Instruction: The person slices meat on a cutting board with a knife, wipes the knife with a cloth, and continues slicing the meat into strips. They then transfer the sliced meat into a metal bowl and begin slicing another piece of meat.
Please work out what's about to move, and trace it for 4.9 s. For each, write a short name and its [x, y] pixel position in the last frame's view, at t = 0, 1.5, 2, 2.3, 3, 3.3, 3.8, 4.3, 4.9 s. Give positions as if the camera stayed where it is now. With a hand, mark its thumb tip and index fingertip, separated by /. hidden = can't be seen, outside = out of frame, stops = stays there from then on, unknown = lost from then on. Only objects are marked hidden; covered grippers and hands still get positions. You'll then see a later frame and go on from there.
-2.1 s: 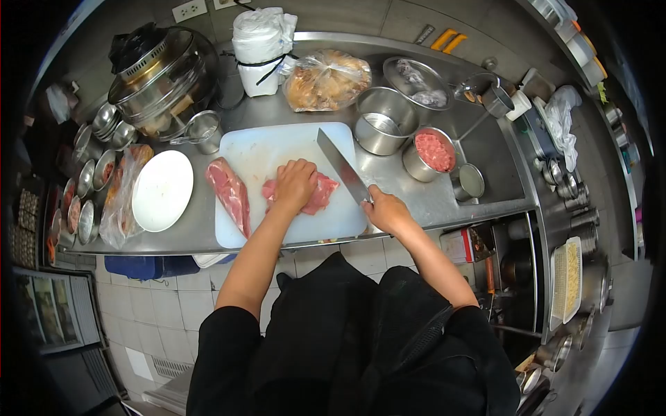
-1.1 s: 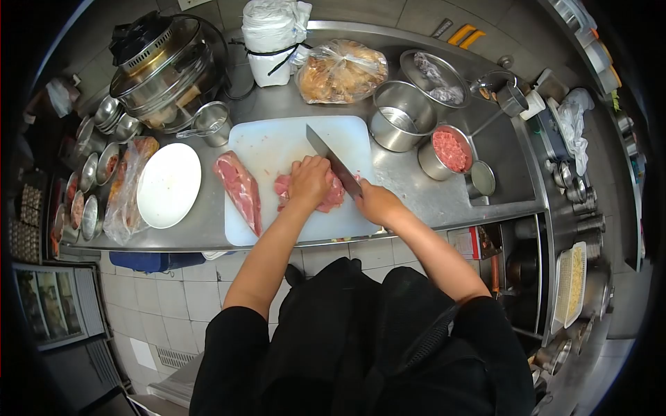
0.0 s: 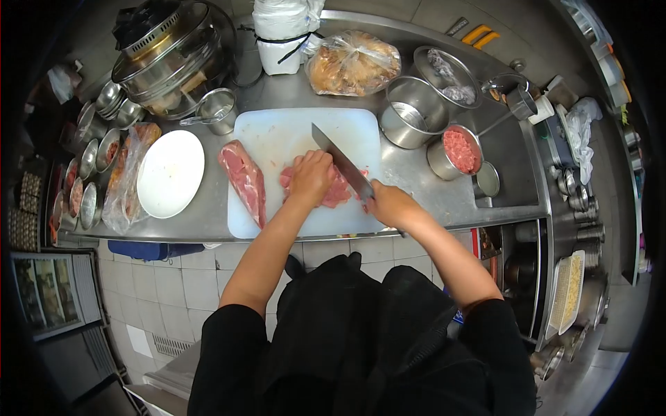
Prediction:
steel cleaver knife: [348, 168] [338, 164] [351, 172] [326, 149] [325, 151] [342, 170] [329, 159] [335, 168] [341, 177]
left hand: [331, 168]/[328, 164] [324, 165]/[322, 161] [322, 167]/[319, 162] [324, 168]/[319, 164] [320, 166]/[316, 162] [318, 167]/[314, 161] [318, 168]/[314, 162] [318, 168]/[313, 162] [308, 168]/[305, 162]
right hand: [369, 203]/[374, 197] [360, 195]/[364, 189] [378, 198]/[379, 188] [347, 175]/[350, 169] [346, 173]/[348, 165] [371, 198]/[372, 186] [359, 185]/[362, 180] [358, 196]/[361, 189] [373, 204]/[374, 196]

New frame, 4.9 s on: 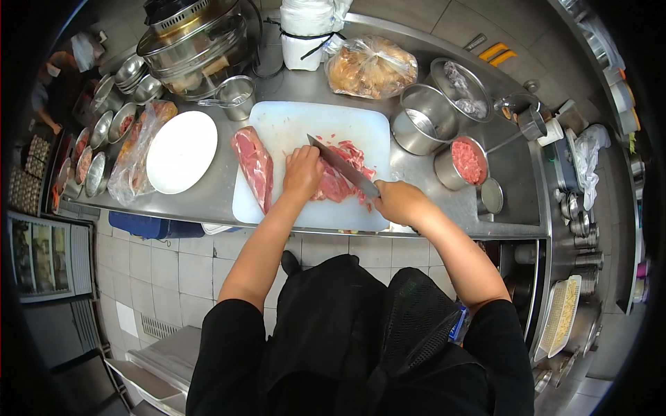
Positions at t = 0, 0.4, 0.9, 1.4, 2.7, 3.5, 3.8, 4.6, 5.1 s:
steel cleaver knife: [350, 172] [336, 158] [330, 156] [345, 146] [198, 308] [180, 339] [208, 297] [236, 260] [238, 251]
light green cloth: hidden hidden hidden hidden [287, 254] [284, 221] [276, 253] [280, 249] [272, 237]
left hand: [318, 161]/[316, 155] [320, 164]/[317, 157] [320, 163]/[317, 157] [315, 155]/[310, 147] [185, 314]/[180, 304] [170, 340]/[170, 336] [198, 296]/[200, 291] [231, 258]/[233, 253] [230, 247]/[232, 246]
right hand: [378, 201]/[379, 194] [358, 183]/[363, 182] [351, 188]/[355, 179] [365, 191]/[362, 185] [358, 244]/[332, 246] [281, 236]/[287, 233] [283, 244]/[289, 243] [269, 268]/[276, 252] [268, 259]/[270, 247]

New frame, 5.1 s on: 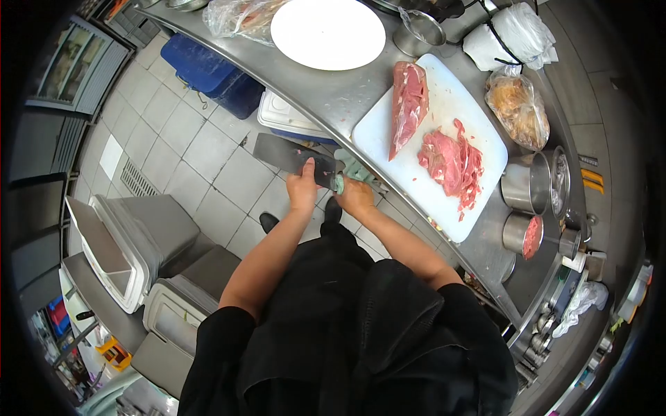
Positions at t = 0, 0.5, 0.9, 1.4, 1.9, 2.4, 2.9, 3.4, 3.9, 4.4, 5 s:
steel cleaver knife: [310, 165] [306, 163] [294, 163] [278, 164] [275, 173] [301, 167] [290, 168] [253, 188] [222, 204] [273, 165] [432, 170]
left hand: [311, 158]/[309, 156] [308, 157]/[306, 155] [291, 155]/[291, 155] [278, 157]/[276, 156] [273, 167]/[275, 168] [297, 162]/[298, 158] [285, 158]/[288, 159] [248, 181]/[245, 178] [215, 200]/[217, 197] [271, 159]/[271, 150] [443, 173]/[441, 161]
right hand: [332, 192]/[340, 182] [332, 196]/[339, 190] [332, 194]/[343, 179] [339, 166]/[349, 160] [321, 188]/[320, 184] [325, 205]/[330, 196] [335, 199]/[343, 181] [345, 178]/[347, 178] [344, 174]/[353, 175] [316, 215]/[325, 202] [408, 238]/[415, 236]

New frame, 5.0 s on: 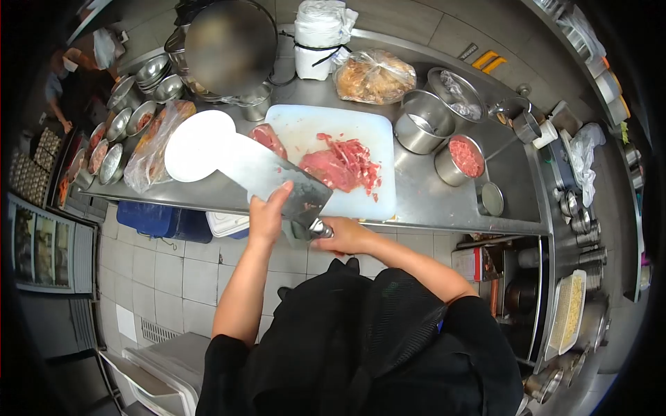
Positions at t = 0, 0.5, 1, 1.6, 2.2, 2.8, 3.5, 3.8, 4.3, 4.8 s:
steel cleaver knife: [286, 187] [364, 153] [355, 161] [333, 150] [333, 151] [340, 158] [339, 162] [348, 159] [339, 154] [335, 152]
left hand: [287, 184]/[287, 177] [330, 143]/[323, 148] [325, 160]/[323, 154] stops
right hand: [314, 243]/[324, 239] [390, 188]/[394, 178] [383, 187]/[393, 184] [354, 174]/[361, 171] [356, 174]/[362, 171] [360, 184]/[366, 178] [365, 189]/[370, 183] [376, 182]/[381, 177] [362, 178]/[366, 174] [352, 175]/[357, 176]

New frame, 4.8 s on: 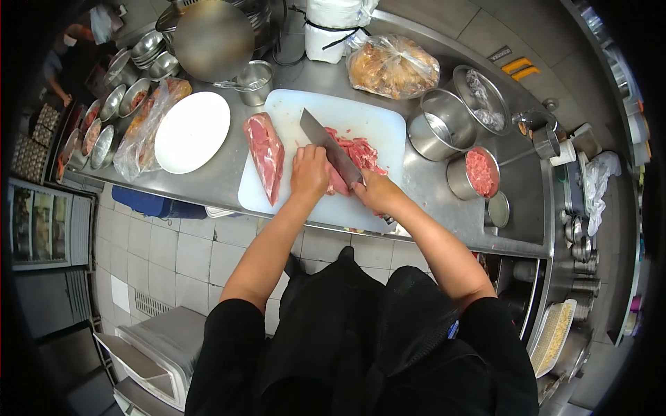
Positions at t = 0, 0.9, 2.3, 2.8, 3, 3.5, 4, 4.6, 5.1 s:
steel cleaver knife: [338, 155] [337, 167] [327, 151] [337, 169] [324, 159] [335, 170] [341, 176] [339, 168] [330, 160]
left hand: [327, 163]/[323, 156] [318, 167]/[316, 156] [322, 167]/[318, 157] [318, 170]/[315, 162] [319, 170]/[316, 163] [319, 172]/[316, 165] stops
right hand: [355, 184]/[361, 184] [362, 203]/[369, 197] [346, 177]/[351, 179] [365, 202]/[373, 197] [346, 190]/[354, 186] [359, 207]/[367, 201] [365, 209]/[373, 207] [365, 200]/[374, 194] [353, 189]/[362, 192]

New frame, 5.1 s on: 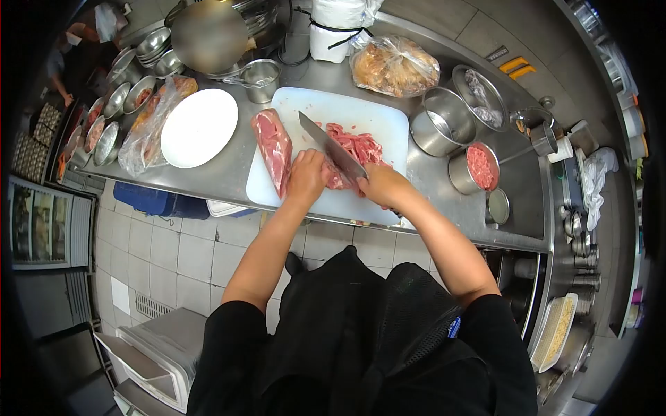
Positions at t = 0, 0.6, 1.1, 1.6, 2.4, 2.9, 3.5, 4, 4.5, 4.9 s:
steel cleaver knife: [338, 153] [339, 148] [347, 158] [336, 150] [335, 145] [337, 165] [347, 166] [327, 150] [339, 161] [325, 150]
left hand: [324, 166]/[321, 162] [332, 163]/[329, 155] [326, 167]/[324, 163] [328, 169]/[326, 163] [322, 171]/[320, 167] [328, 173]/[328, 168] [324, 175]/[321, 170] [327, 172]/[324, 168] [321, 178]/[318, 171] [328, 180]/[324, 176]
right hand: [361, 180]/[369, 184] [353, 178]/[362, 176] [375, 191]/[377, 179] [357, 177]/[359, 167] [356, 177]/[359, 167] [362, 199]/[364, 191] [377, 197]/[377, 187] [344, 181]/[346, 176] [367, 195]/[369, 187] [345, 177]/[346, 172]

